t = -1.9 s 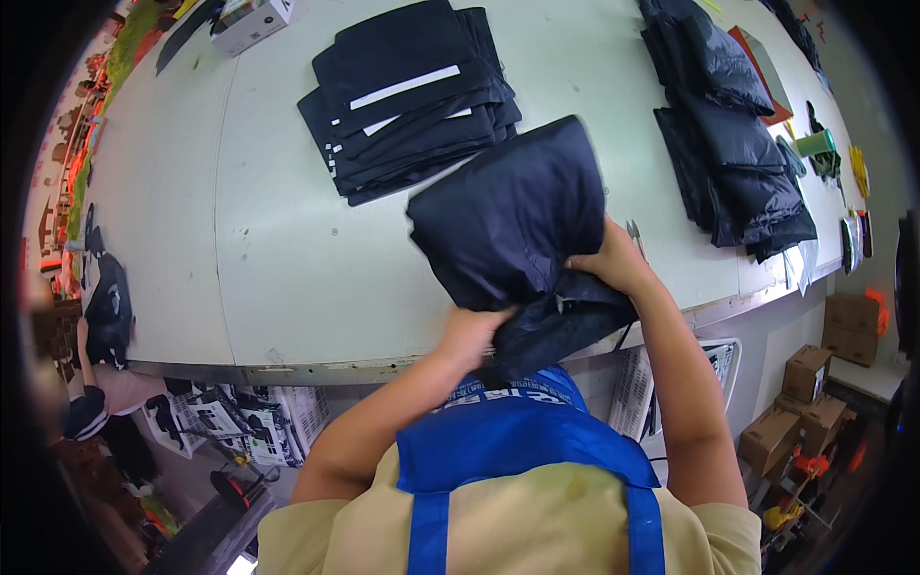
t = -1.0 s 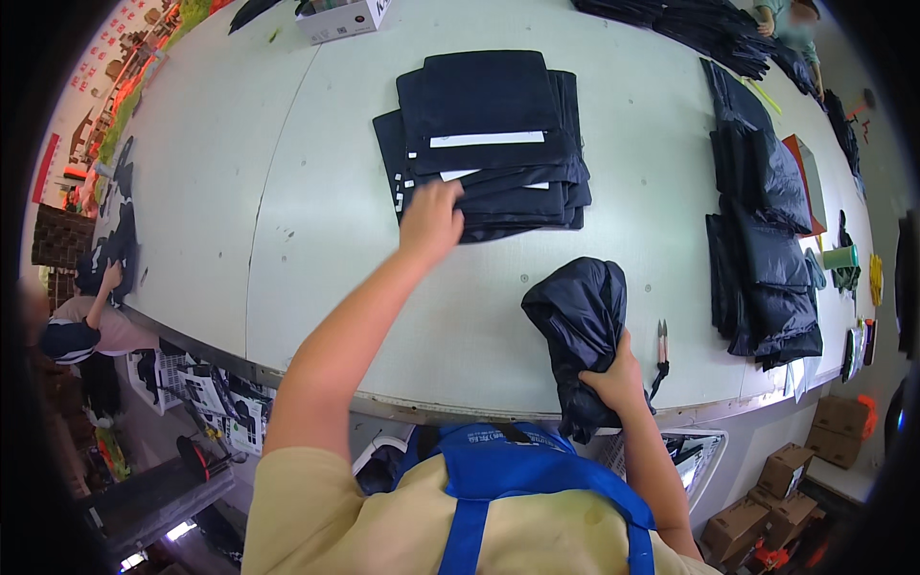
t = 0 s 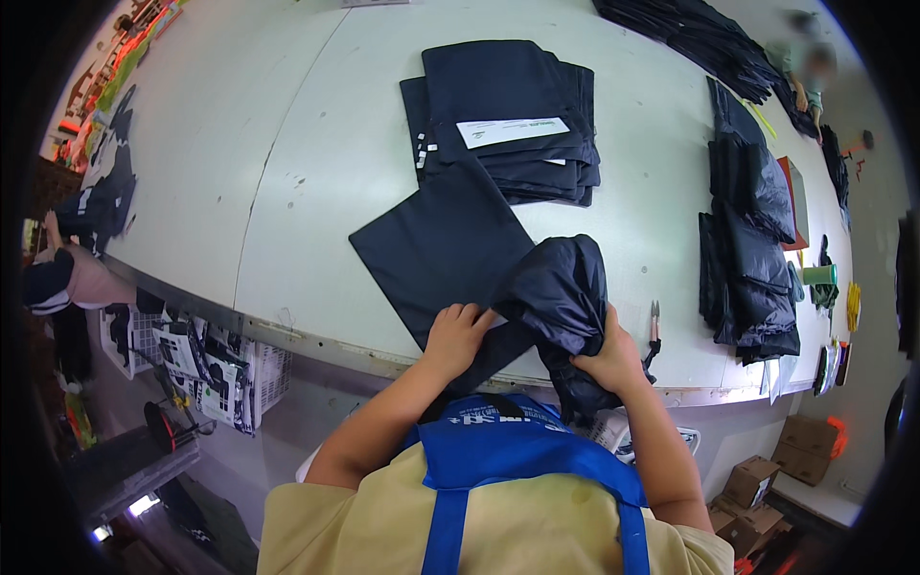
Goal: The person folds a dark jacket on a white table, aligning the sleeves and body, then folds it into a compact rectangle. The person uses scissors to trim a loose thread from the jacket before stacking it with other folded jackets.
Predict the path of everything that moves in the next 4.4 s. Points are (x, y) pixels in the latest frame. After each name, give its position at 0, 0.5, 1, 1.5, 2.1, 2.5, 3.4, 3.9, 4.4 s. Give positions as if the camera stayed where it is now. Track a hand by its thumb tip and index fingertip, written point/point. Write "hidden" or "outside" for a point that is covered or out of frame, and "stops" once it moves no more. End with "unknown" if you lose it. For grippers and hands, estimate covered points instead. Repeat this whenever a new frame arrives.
dark folded jacket: (565, 309) (547, 336) (564, 374) (553, 361) (561, 352) (555, 351) (534, 357) (532, 370) (470, 312)
dark fabric pouch with label: (443, 262) (439, 258) (481, 239) (568, 211) (579, 235) (586, 238) (548, 271) (550, 280) (532, 296)
left hand: (482, 335)/(487, 310) (460, 306)/(470, 295) (527, 343)/(534, 334) (491, 305)/(494, 268) (519, 299)/(508, 256) (507, 315)/(517, 287) (523, 338)/(511, 301) (527, 363)/(521, 309) (476, 259)/(499, 246)
right hand: (577, 359)/(606, 302) (580, 383)/(584, 324) (553, 339)/(573, 291) (565, 310)/(570, 282) (582, 302)/(574, 303) (602, 291)/(588, 281) (552, 300)/(554, 278) (527, 291)/(538, 258) (556, 277)/(569, 237)

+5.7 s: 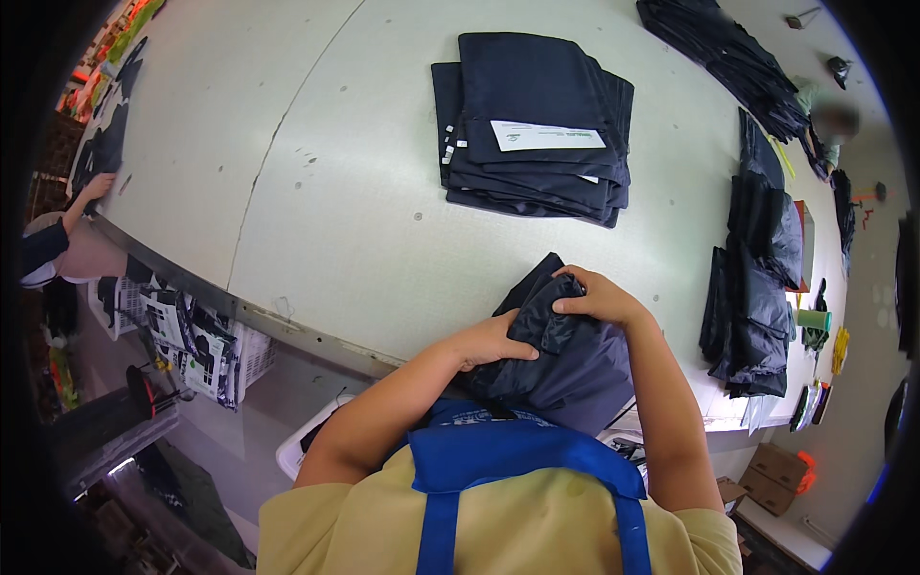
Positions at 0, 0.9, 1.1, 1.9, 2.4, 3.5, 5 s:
dark folded jacket: (538, 331) (517, 349) (512, 350) (510, 340) hidden hidden hidden
dark fabric pouch with label: (575, 362) (572, 372) (572, 361) (566, 353) (563, 346) (554, 340) (569, 360)
left hand: (537, 352)/(541, 323) (522, 289)/(520, 281) (514, 304)/(516, 298) (472, 342)/(465, 331) (477, 356)/(477, 333) (466, 355)/(470, 341) (505, 344)/(503, 310)
right hand: (553, 308)/(553, 280) (534, 314)/(545, 294) (527, 304)/(543, 292) (515, 389)/(519, 366) (484, 363)/(495, 324) (484, 382)/(484, 377) (528, 380)/(583, 340)

